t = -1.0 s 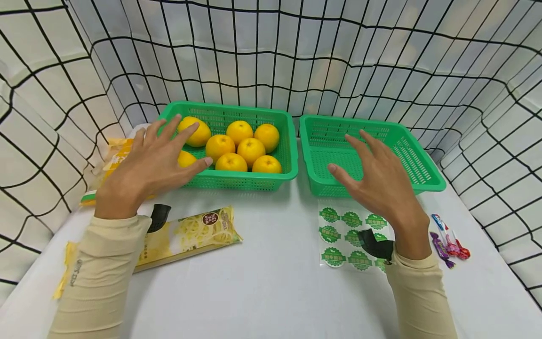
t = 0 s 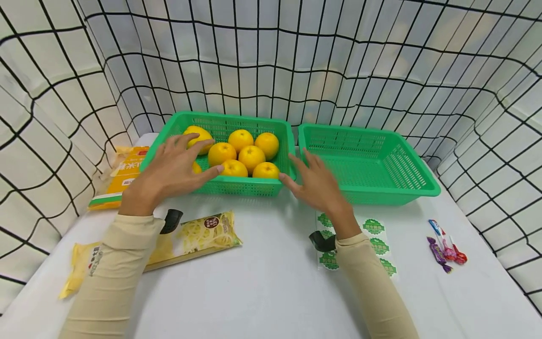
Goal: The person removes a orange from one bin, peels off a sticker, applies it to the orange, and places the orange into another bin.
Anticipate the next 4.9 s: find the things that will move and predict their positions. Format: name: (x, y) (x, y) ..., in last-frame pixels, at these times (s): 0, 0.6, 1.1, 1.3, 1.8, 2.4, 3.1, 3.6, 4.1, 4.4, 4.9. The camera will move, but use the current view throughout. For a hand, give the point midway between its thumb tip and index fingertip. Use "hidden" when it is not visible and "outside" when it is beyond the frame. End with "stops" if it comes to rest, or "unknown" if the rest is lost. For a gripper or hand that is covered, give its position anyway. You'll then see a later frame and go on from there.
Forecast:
orange: (222, 154) (222, 154) (222, 154) (221, 156) (221, 156) (223, 135) (266, 216) (281, 229) (274, 225) (280, 226) (279, 224)
left hand: (210, 154) (213, 132) (219, 145) (222, 150) (220, 149) (217, 125) (261, 199) (271, 217) stops

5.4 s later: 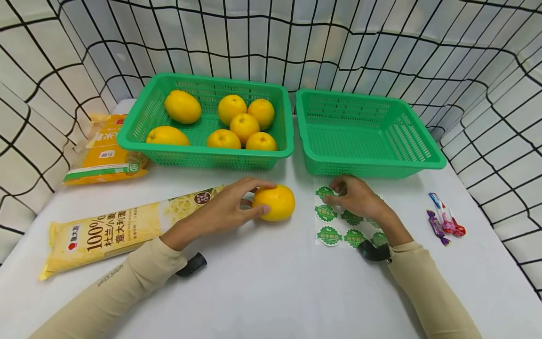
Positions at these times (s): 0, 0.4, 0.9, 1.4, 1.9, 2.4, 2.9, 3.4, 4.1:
round green and white sticker: (324, 193) (329, 190) (293, 200) (275, 206) (277, 203) stops
left hand: (262, 199) (259, 198) (256, 195) (255, 195) (255, 191) (256, 193) (259, 194) (256, 193) (256, 189)
right hand: (316, 193) (325, 189) (295, 200) (274, 200) (273, 198) (268, 200) (269, 196) (270, 191) (269, 188)

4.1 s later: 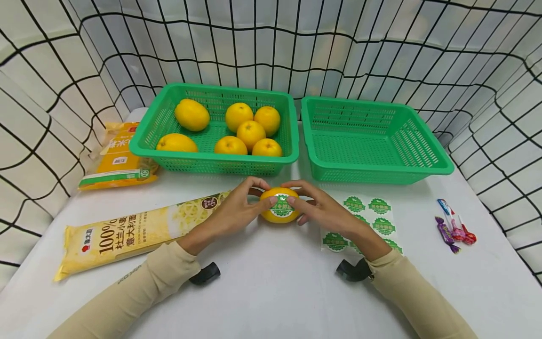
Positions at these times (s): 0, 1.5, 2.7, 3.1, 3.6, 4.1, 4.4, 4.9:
orange: (280, 205) (280, 206) (281, 206) (281, 207) (279, 211) (279, 211) (298, 206) (377, 168)
round green and white sticker: (282, 204) (282, 207) (283, 208) (282, 208) (281, 214) (278, 214) (301, 208) (390, 166)
left hand: (262, 193) (262, 199) (263, 203) (263, 203) (264, 198) (262, 194) (280, 162) (315, 133)
right hand: (274, 193) (272, 194) (273, 203) (272, 205) (267, 210) (264, 208) (285, 203) (367, 159)

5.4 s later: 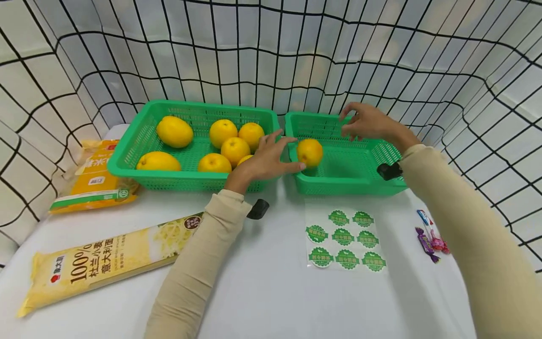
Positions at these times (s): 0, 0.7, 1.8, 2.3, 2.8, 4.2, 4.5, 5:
right hand: (328, 130) (301, 149) (293, 143) (293, 145) (295, 145) (282, 160) (260, 164) (259, 166)

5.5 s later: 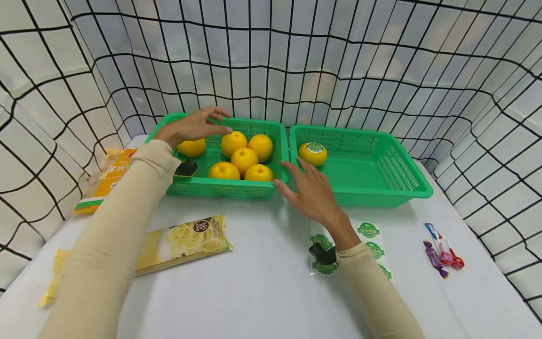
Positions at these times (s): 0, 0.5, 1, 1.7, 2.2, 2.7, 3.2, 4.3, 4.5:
orange: (234, 144) (234, 143) (232, 144) (234, 120) (250, 183) (269, 241) (274, 239) stops
left hand: (221, 125) (232, 137) (229, 138) (227, 113) (240, 173) (265, 235) (260, 238) stops

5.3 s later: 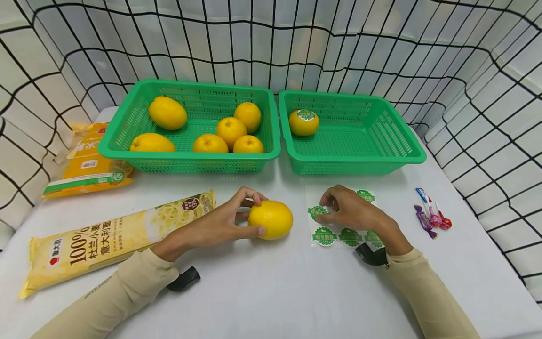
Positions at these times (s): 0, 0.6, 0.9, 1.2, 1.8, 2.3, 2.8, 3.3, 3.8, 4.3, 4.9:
round green and white sticker: (318, 213) (318, 215) (321, 211) (323, 208) (317, 198) (271, 210) stops
left hand: (251, 218) (250, 218) (250, 218) (251, 217) (251, 212) (251, 212) (249, 211) (246, 210) (247, 210) (246, 211) (250, 204)
right hand: (308, 214) (309, 212) (312, 210) (310, 207) (308, 194) (273, 206) (269, 208) (269, 208) (267, 202) (260, 205) (264, 201)

